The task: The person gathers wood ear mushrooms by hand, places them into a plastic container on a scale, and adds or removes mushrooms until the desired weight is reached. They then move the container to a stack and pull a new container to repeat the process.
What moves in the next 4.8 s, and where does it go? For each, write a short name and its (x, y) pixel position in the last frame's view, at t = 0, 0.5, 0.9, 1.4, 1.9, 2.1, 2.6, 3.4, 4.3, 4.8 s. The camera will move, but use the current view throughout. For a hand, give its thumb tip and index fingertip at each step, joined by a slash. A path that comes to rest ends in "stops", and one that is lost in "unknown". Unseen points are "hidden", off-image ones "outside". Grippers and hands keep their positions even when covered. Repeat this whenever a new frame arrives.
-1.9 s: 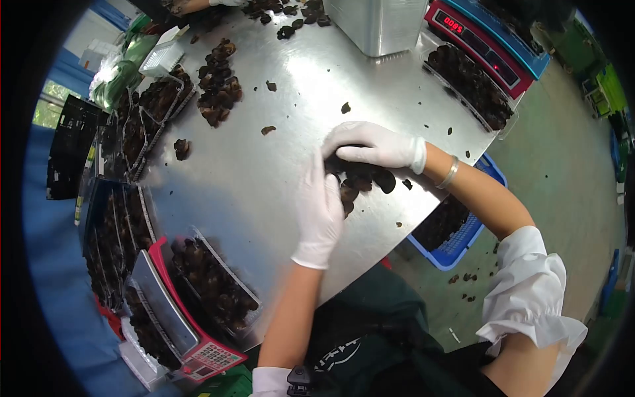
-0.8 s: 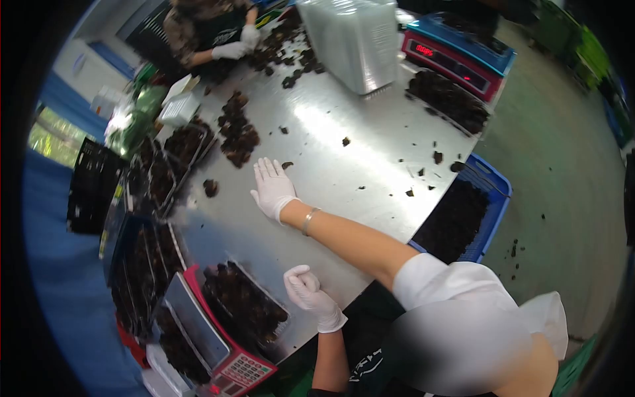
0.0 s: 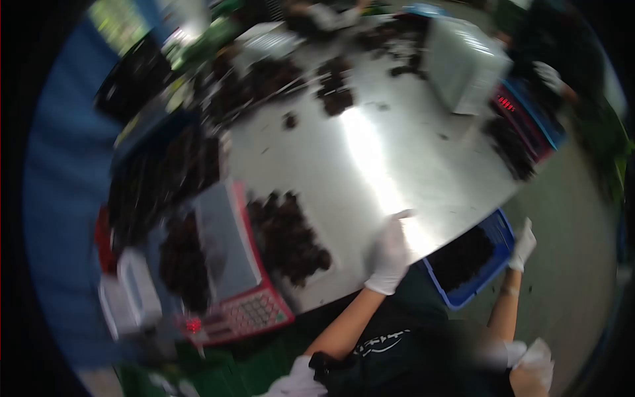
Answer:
left hand: (399, 226)/(405, 217) (419, 282)/(412, 245) (156, 306)/(148, 294) (167, 293)/(151, 269) (175, 299)/(163, 281) (154, 279)/(143, 264) (162, 277)/(152, 254) (174, 279)/(169, 264) (164, 334)/(160, 323) (192, 321)/(184, 316)
right hand: (526, 218)/(517, 228) (458, 140)/(427, 126) (234, 257)/(224, 251) (197, 267)/(187, 256) (162, 232)/(155, 222) (162, 248)/(155, 231) (164, 245)/(157, 227) (199, 285)/(185, 279) (196, 253)/(186, 238) (194, 290)/(190, 276)

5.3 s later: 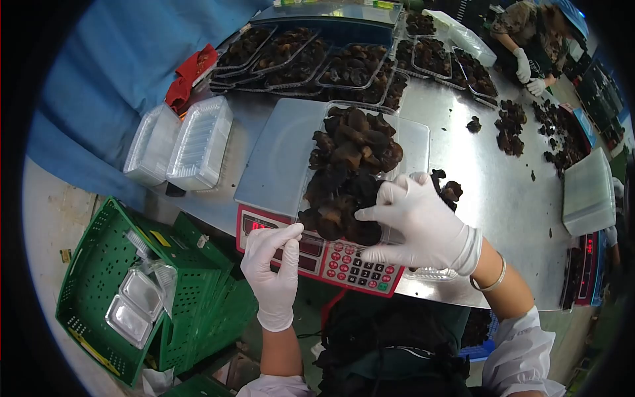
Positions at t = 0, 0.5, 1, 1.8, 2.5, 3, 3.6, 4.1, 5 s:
round dark wood ear mushroom: (364, 231) (364, 230) (441, 297) (446, 268) hidden hidden hidden hidden hidden
left hand: (295, 239)/(296, 227) (273, 252)/(272, 241) (427, 314)/(433, 290) (433, 316)/(437, 307) (429, 313)/(434, 304) (432, 311)/(435, 304) (408, 329)/(423, 313) (320, 208)/(319, 174) (321, 191)/(323, 169)
right hand: (372, 248)/(372, 227) (388, 242)/(395, 233) (449, 288)/(454, 288) (452, 266)/(453, 253) (460, 216)/(461, 209) (462, 253)/(458, 247) (433, 253)/(428, 242) (390, 216)/(386, 183) (374, 216)/(369, 203)

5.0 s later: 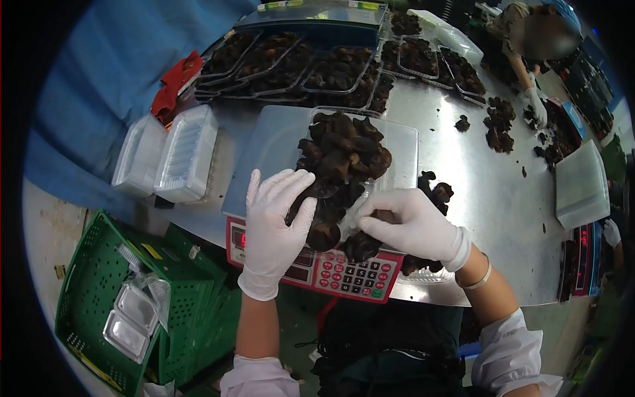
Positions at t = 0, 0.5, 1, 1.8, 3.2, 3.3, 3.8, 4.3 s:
left hand: (309, 201)/(310, 178) (303, 214)/(309, 185) (308, 192)/(309, 176) (330, 228)/(338, 203) (365, 236)/(367, 202) (355, 239)/(361, 201) (189, 266)/(188, 247) (205, 251)/(204, 233)
right hand: (365, 225)/(358, 212) (419, 195)/(416, 182) (475, 176)/(484, 149) (379, 167)/(384, 161) (376, 125)/(391, 124) (387, 128)/(402, 128) (503, 181)/(519, 198) (489, 188)/(497, 194)

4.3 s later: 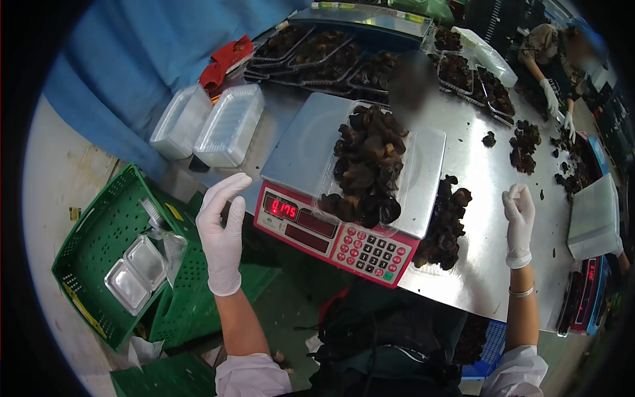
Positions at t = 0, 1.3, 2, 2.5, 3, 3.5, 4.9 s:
clear plastic tray of mushrooms: (367, 165) (367, 166) (368, 62) (362, 66) (361, 61) stops
clear plastic tray of mushrooms: (446, 224) (446, 224) (446, 224) (446, 224) (446, 224) (438, 222) (384, 182)
left hand: (243, 197)/(245, 182) (325, 168)/(325, 159) (340, 55)/(337, 55) (341, 62)/(336, 60) (368, 93)/(371, 87) (449, 299)/(458, 290) (344, 221)/(344, 219)
right hand: (504, 194)/(511, 200) (408, 173)/(415, 188) (390, 62)/(395, 72) (385, 67)/(390, 77) (485, 165)/(479, 172) (465, 225)/(467, 228) (440, 190)/(432, 191)

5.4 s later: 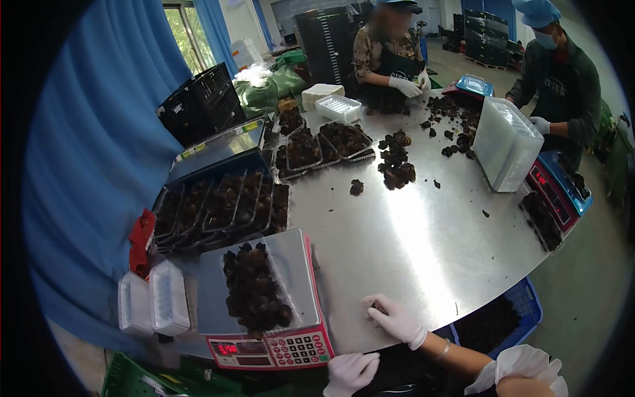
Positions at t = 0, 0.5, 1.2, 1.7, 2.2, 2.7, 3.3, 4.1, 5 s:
bunch of wood ear mushrooms: (397, 173) (397, 173) (397, 173) (397, 173) (397, 173) (395, 178) (386, 215) hidden hidden
broad brown wood ear mushroom: hidden hidden hidden hidden hidden hidden hidden (368, 295) (356, 291)
left hand: (372, 357)/(371, 357) (391, 335)/(383, 342) (389, 335)/(383, 338) (386, 334)/(381, 337) (391, 334)/(390, 336) (390, 327)/(389, 325) (390, 326)/(391, 325) (371, 299)/(354, 271) (347, 304)/(332, 280)
right hand: (366, 312)/(359, 303) (371, 312)/(363, 309) (373, 308)/(365, 309) (367, 308)/(360, 309) (406, 191)/(408, 179) (380, 170)/(384, 163) (409, 288)/(397, 273) (400, 303)/(392, 292) (399, 285)/(381, 273)

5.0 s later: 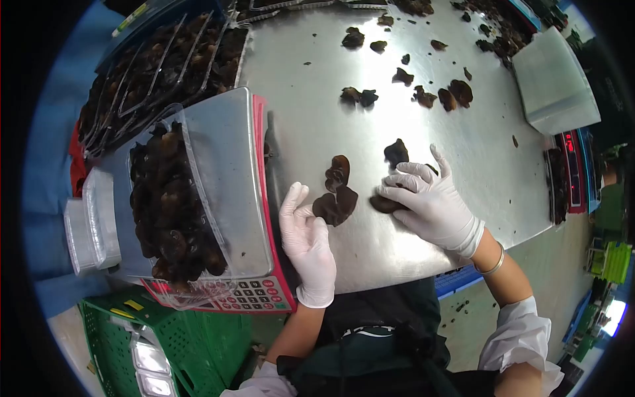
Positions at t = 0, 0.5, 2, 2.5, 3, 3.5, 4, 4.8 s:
oval brown wood ear mushroom: (338, 172) (338, 172) (338, 172) (343, 173) (373, 210) (373, 216) (411, 226) (355, 236)
light brown wood ear mushroom: (387, 201) (397, 200) (438, 246) hidden hidden hidden hidden hidden
small black wood ear mushroom: (422, 190) (422, 190) (422, 190) (422, 190) (443, 179) hidden hidden hidden
small round wood ear mushroom: (430, 173) (430, 173) (430, 173) (430, 173) (442, 186) (455, 202) (478, 221) hidden
left hand: (319, 225)/(298, 184) (323, 220)/(316, 190) (408, 283)/(430, 276) (355, 185)/(348, 152) (364, 207)/(379, 180) (358, 211)/(387, 183) (431, 239)/(421, 201) (370, 231)/(378, 208)
right hand: (402, 207)/(381, 183) (442, 216)/(441, 195) (456, 249)/(440, 234) (442, 220)/(450, 185) (457, 194)/(447, 186) (475, 201)/(454, 194) (496, 210)/(480, 215) (385, 145)/(387, 106)

